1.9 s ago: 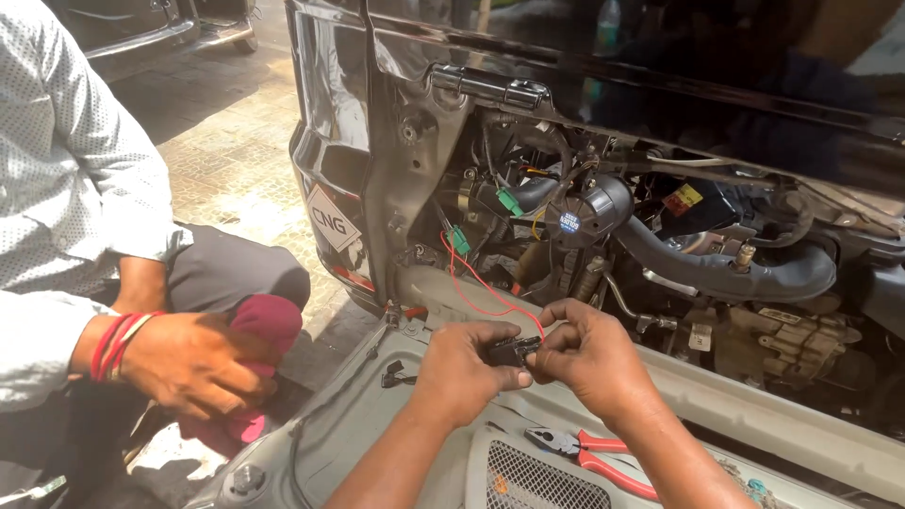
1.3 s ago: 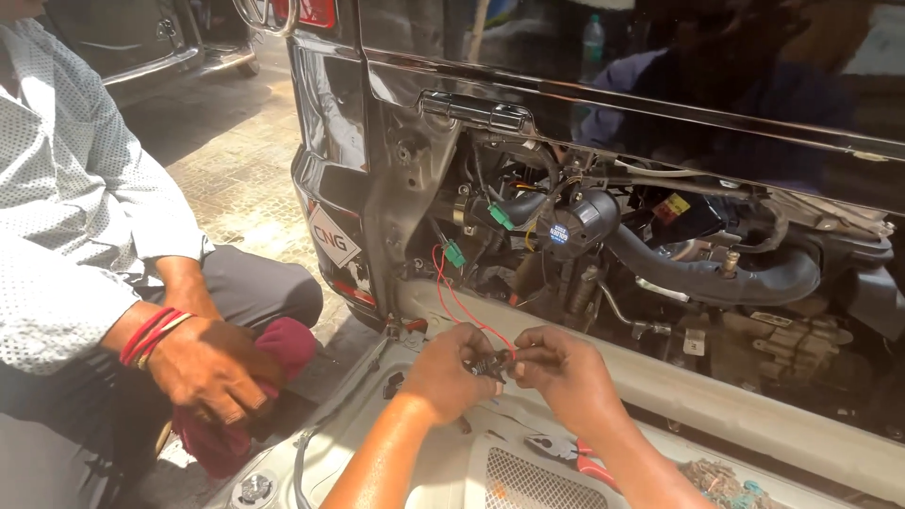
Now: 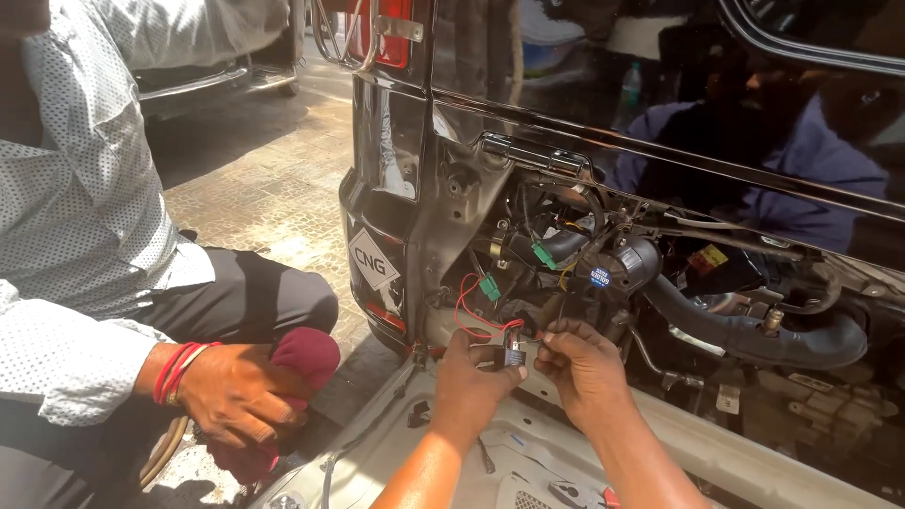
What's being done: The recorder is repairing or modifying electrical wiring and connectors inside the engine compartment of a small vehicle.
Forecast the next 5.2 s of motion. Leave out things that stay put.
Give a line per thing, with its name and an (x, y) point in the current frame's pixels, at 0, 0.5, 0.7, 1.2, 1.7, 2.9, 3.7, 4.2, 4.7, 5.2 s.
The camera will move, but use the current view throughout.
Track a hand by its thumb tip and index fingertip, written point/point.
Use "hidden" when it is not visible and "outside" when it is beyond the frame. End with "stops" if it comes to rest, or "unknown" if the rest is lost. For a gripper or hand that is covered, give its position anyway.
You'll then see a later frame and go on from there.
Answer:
black relay with red wires: (512, 355) (515, 355) (514, 354) (513, 354) (491, 368) (484, 363) (513, 374) (526, 386) (528, 395) (530, 396)
short blue wire: hidden hidden hidden hidden hidden (565, 481) outside (657, 496) (610, 425) (567, 412)
thin black buzzer wire: (561, 305) (564, 305) (564, 304) (564, 303) (600, 315) hidden hidden hidden hidden hidden
left hand: (522, 372)/(486, 341) (524, 370)/(485, 336) (524, 371)/(487, 337) (524, 370)/(488, 337) (501, 386)/(484, 355) (502, 389)/(484, 357) (528, 404)/(525, 361) (540, 412)/(532, 371) (562, 430)/(545, 398) (563, 429)/(543, 382)
right hand: (552, 337)/(555, 326) (553, 337)/(557, 329) (552, 336)/(557, 329) (552, 337)/(556, 328) (601, 355)/(600, 343) outside (686, 491)/(674, 487) (684, 504)/(681, 501) (646, 431)/(648, 426) (580, 413)/(584, 408)

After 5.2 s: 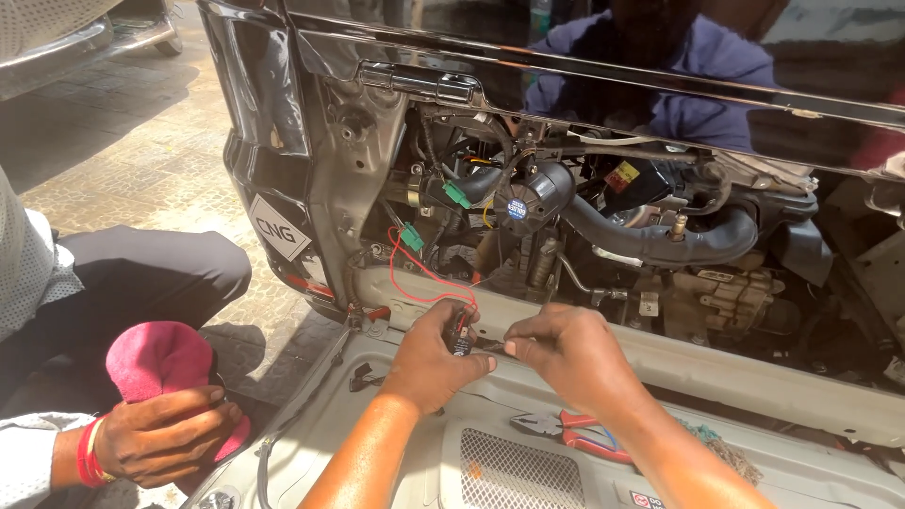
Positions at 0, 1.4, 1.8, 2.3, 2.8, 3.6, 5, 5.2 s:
black relay with red wires: (460, 338) (471, 331) (467, 330) (430, 320) (411, 348) hidden hidden hidden
short blue wire: (495, 346) (518, 330) (510, 333) (489, 310) (520, 337) (436, 350) (463, 338) hidden
thin black buzzer wire: hidden (494, 261) (494, 261) hidden hidden (516, 258) (495, 246) (494, 243)
left hand: (494, 363)/(471, 322) (467, 355)/(460, 310) (467, 350)/(451, 302) (441, 333)/(426, 301) (412, 370)/(397, 351) (456, 285)/(452, 297) (462, 269)/(462, 266) (462, 266)/(457, 263)
right hand: (507, 345)/(512, 339) (484, 330)/(480, 332) (474, 334)/(473, 337) (510, 350)/(506, 344) (614, 337)/(619, 329) (522, 290)/(520, 291) (482, 270)/(491, 267) (481, 270)/(488, 266)

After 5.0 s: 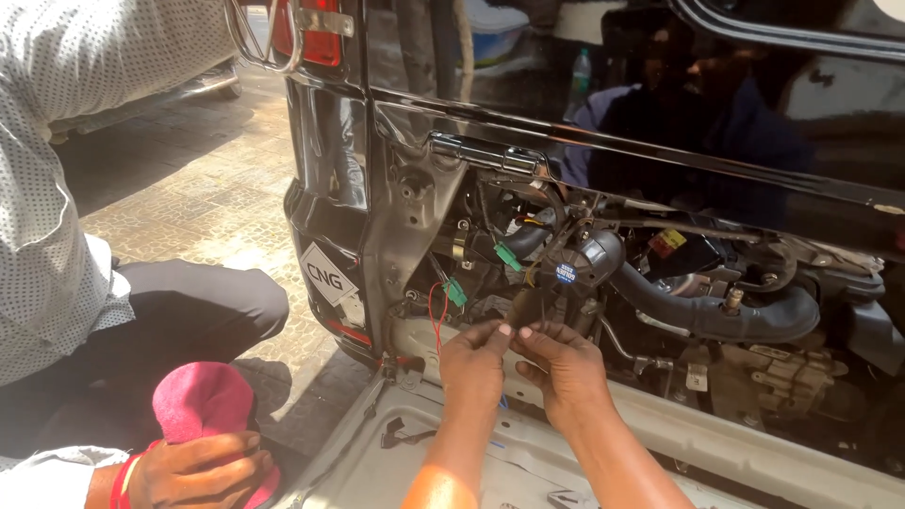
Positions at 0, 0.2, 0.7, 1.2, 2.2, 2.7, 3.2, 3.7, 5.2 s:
short blue wire: (503, 402) hidden hidden hidden hidden hidden hidden (466, 391) (460, 400)
thin black buzzer wire: (542, 307) (541, 304) (549, 315) (548, 325) (544, 324) (547, 324) stops
left hand: (506, 328)/(505, 324) (507, 326)/(501, 321) (535, 342)/(536, 334) (536, 352)/(544, 356) (539, 366)/(534, 368) (546, 366)/(546, 377) (544, 369)/(546, 364) (548, 371)/(551, 366) (540, 371)/(547, 361)
right hand: (527, 331)/(536, 328) (526, 332)/(533, 328) (569, 339)/(566, 317) (560, 363)/(557, 355) (555, 374)/(553, 368) (563, 385)/(558, 370) (581, 371)/(576, 353) (576, 365)/(569, 366) (562, 383)/(562, 364)

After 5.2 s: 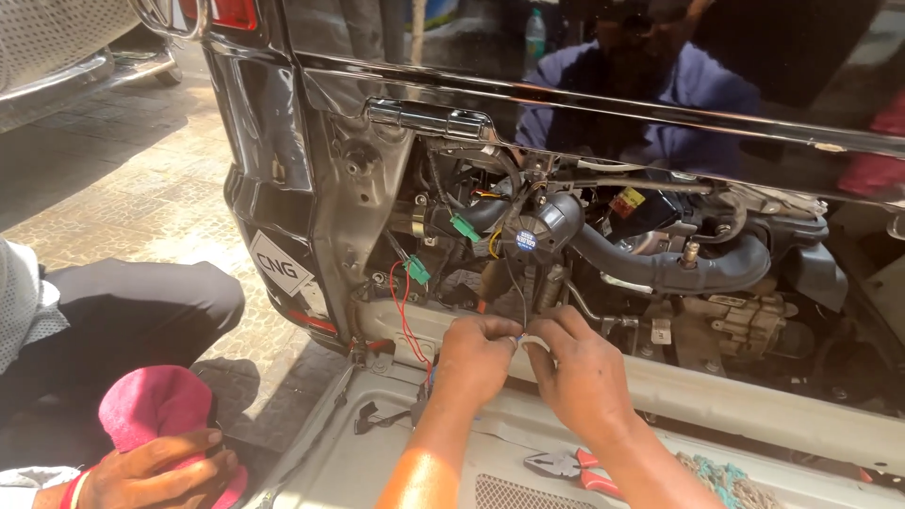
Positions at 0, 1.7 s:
short blue wire: (430, 376) (487, 346)
teal and brown thread rag: (728, 482) outside
left hand: (511, 340)/(517, 329) (399, 260)/(399, 283)
right hand: (532, 349)/(530, 331) outside/(838, 496)

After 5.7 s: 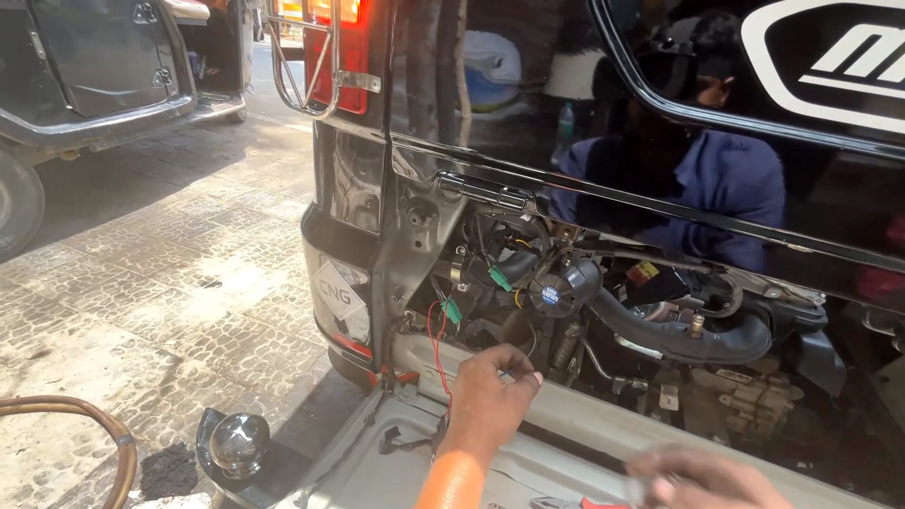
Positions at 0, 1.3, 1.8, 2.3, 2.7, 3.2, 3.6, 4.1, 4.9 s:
roll of black electrical tape: (639, 493) (543, 409) (544, 393) (535, 383) (538, 388) (539, 384) (538, 386) (550, 394) (546, 384)
left hand: (537, 374)/(526, 376) (528, 401)/(523, 400) (541, 399)/(536, 380) (553, 409)/(534, 382) (561, 424)/(538, 393) (564, 419)/(543, 391) (563, 418)/(538, 393) (570, 432)/(536, 405) (567, 417)/(538, 399)
right hand: (660, 505)/(647, 457) (532, 431)/(541, 398) (547, 410)/(547, 390) (561, 396)/(569, 363) (566, 399)/(571, 373) (566, 395)/(570, 374) (567, 396)/(574, 363) (579, 397)/(582, 364) (594, 392)/(584, 383)

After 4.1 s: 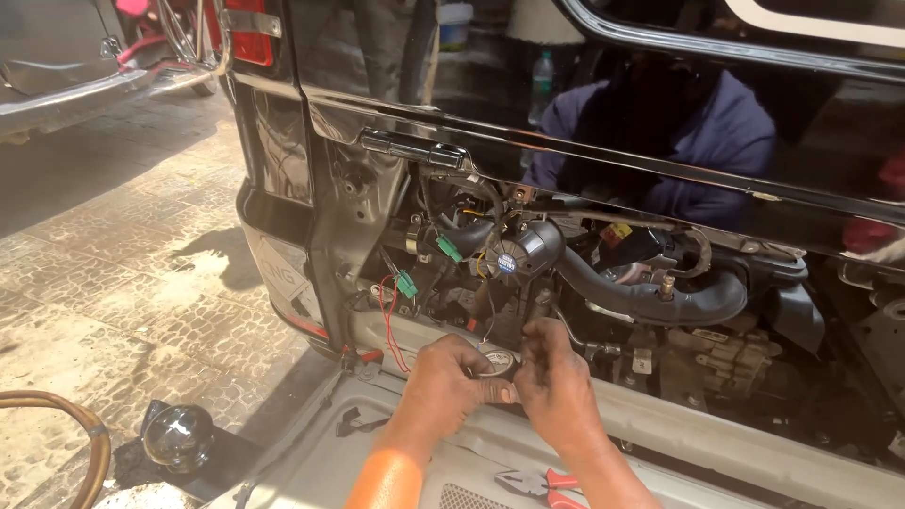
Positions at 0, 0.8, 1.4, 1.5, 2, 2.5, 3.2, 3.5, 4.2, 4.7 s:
short blue wire: hidden hidden (489, 360) (485, 361) (477, 359) (471, 381) (461, 415) hidden hidden hidden
roll of black electrical tape: (496, 365) (491, 356) (481, 351) (480, 350) (486, 347) (493, 344) (473, 345) (497, 361) (500, 359) (494, 350)
left hand: (516, 403)/(484, 377) (513, 388)/(485, 371) (484, 367)/(482, 355) (481, 370)/(463, 344) (466, 355)/(467, 352) (479, 369)/(474, 363) (496, 363)/(498, 377) (469, 364)/(464, 373) (464, 361)/(459, 349) (460, 356)/(463, 355)
right hand: (527, 365)/(528, 330) (545, 357)/(537, 348) (485, 367)/(489, 371) (481, 369)/(484, 367) (492, 363)/(488, 362) (504, 355)/(494, 339) (496, 353)/(479, 338) (506, 357)/(505, 359) (510, 337)/(500, 346) (497, 355)/(487, 360)

